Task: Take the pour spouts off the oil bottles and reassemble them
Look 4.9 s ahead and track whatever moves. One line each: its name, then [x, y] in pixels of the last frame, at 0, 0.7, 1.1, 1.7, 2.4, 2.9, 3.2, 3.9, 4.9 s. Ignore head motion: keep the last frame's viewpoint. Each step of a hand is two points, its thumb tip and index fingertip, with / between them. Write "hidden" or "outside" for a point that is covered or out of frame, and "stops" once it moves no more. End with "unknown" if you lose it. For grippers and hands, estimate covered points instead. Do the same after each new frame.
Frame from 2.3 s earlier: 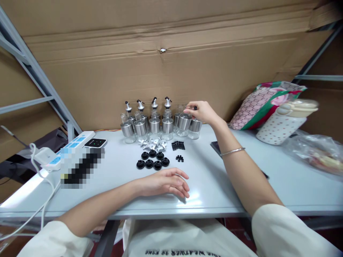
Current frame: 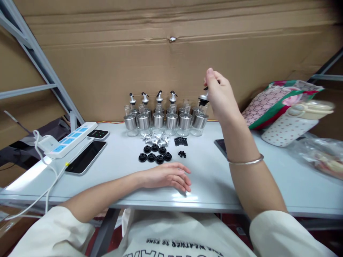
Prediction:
silver pour spout body: hidden [175, 152] [174, 152] [176, 155] [169, 166] [170, 168] [170, 167] [169, 167] [169, 160]
black round spout stopper: hidden [174, 160] [172, 159] hidden hidden [170, 172] [169, 171] [168, 172] hidden
black spout lever: hidden hidden [177, 147] hidden hidden hidden hidden [169, 157] [193, 144]
left hand: [186, 173]/[189, 173] [182, 169]/[185, 167] [181, 170]/[181, 163] [180, 170]/[177, 168] [179, 174]/[171, 178] [179, 177]/[171, 181] [179, 178]/[171, 180] [180, 178]/[169, 181] [182, 163]/[179, 175]

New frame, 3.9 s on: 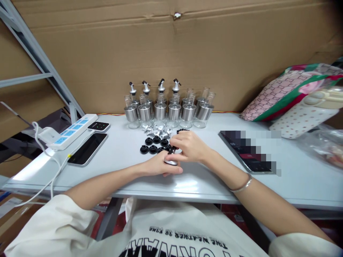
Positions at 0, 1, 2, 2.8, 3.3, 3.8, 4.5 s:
silver pour spout body: [171, 158] [172, 152] stops
black spout lever: [171, 149] [196, 136] [191, 134] hidden hidden hidden hidden
left hand: [183, 170]/[171, 172] [185, 155]/[182, 167] [184, 151]/[183, 167] stops
right hand: [164, 157]/[175, 151] [202, 131]/[197, 133] [196, 134]/[192, 136] [184, 136]/[176, 134] stops

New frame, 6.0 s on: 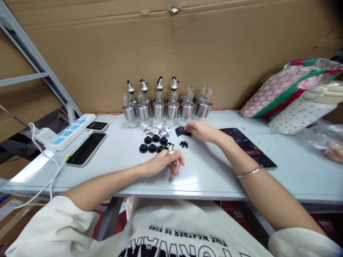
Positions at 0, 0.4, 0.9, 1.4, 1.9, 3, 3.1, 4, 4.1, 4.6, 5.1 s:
small black spout cap: [169, 144] [169, 144] [169, 143] [169, 143] [169, 143] hidden hidden hidden hidden [177, 142] [179, 129]
left hand: [183, 151]/[182, 166] [183, 151]/[182, 166] [183, 150]/[182, 165] [183, 150]/[182, 165] [182, 150]/[182, 166] [182, 151]/[183, 166] [181, 151]/[184, 165] [186, 160]/[183, 164] stops
right hand: [192, 129]/[185, 131] [191, 131]/[179, 130] [189, 132]/[178, 133] [188, 133]/[177, 134] [179, 133]/[172, 135] [170, 143]/[177, 148] [170, 143]/[178, 149] [169, 141]/[186, 146] [169, 139]/[187, 145] [170, 139]/[186, 147] [178, 127]/[181, 131]

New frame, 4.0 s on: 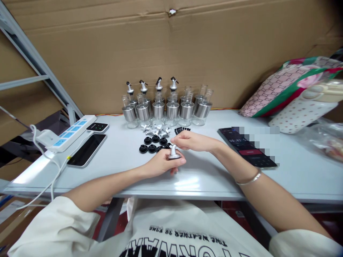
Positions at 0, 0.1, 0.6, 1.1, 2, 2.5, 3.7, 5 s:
small black spout cap: hidden hidden [176, 142] [179, 129] [184, 134] [186, 139] [182, 145] [182, 145]
right hand: [169, 141]/[185, 147] [169, 140]/[186, 146] [170, 139]/[186, 148] [177, 127]/[180, 132] [183, 135]/[190, 135] [186, 139]/[190, 143] [180, 144]/[181, 142] [179, 140]/[180, 132]

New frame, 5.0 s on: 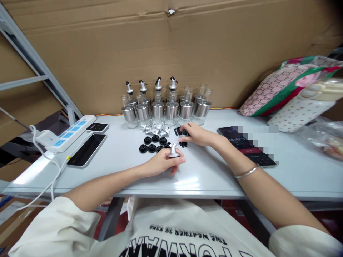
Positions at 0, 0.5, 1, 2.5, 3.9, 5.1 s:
silver pour spout body: [174, 151] [174, 151] [174, 151] [174, 152] [172, 150] [173, 139]
left hand: [186, 159]/[182, 163] [187, 159]/[182, 163] [186, 159]/[182, 163] [187, 159]/[182, 163] [185, 153]/[183, 162] [176, 141]/[174, 151]

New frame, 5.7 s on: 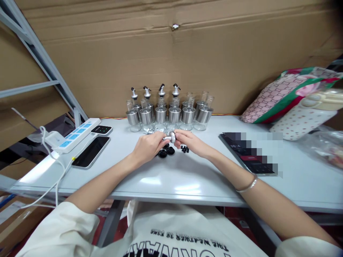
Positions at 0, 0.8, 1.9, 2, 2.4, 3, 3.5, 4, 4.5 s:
silver pour spout body: [170, 138] [164, 141] [155, 123] [138, 111] [166, 134] [154, 125] [147, 124] [155, 130] [154, 132]
black round spout stopper: hidden [170, 143] [160, 122] [143, 109] [172, 133] [160, 126] [165, 126] [181, 117] [168, 127]
left hand: [168, 139]/[163, 142] [164, 135]/[150, 147] [146, 121]/[143, 132] [140, 114]/[137, 128] [164, 138]/[160, 137] [150, 121]/[145, 132] [141, 113]/[135, 127] [154, 129]/[155, 127] [151, 131]/[153, 129]
right hand: [173, 133]/[179, 143] [169, 145]/[171, 144] [172, 131]/[173, 135] [178, 125]/[178, 130] [170, 129]/[171, 138] [160, 127]/[160, 129] [168, 127]/[166, 126] [181, 121]/[177, 116] [172, 129]/[165, 126]

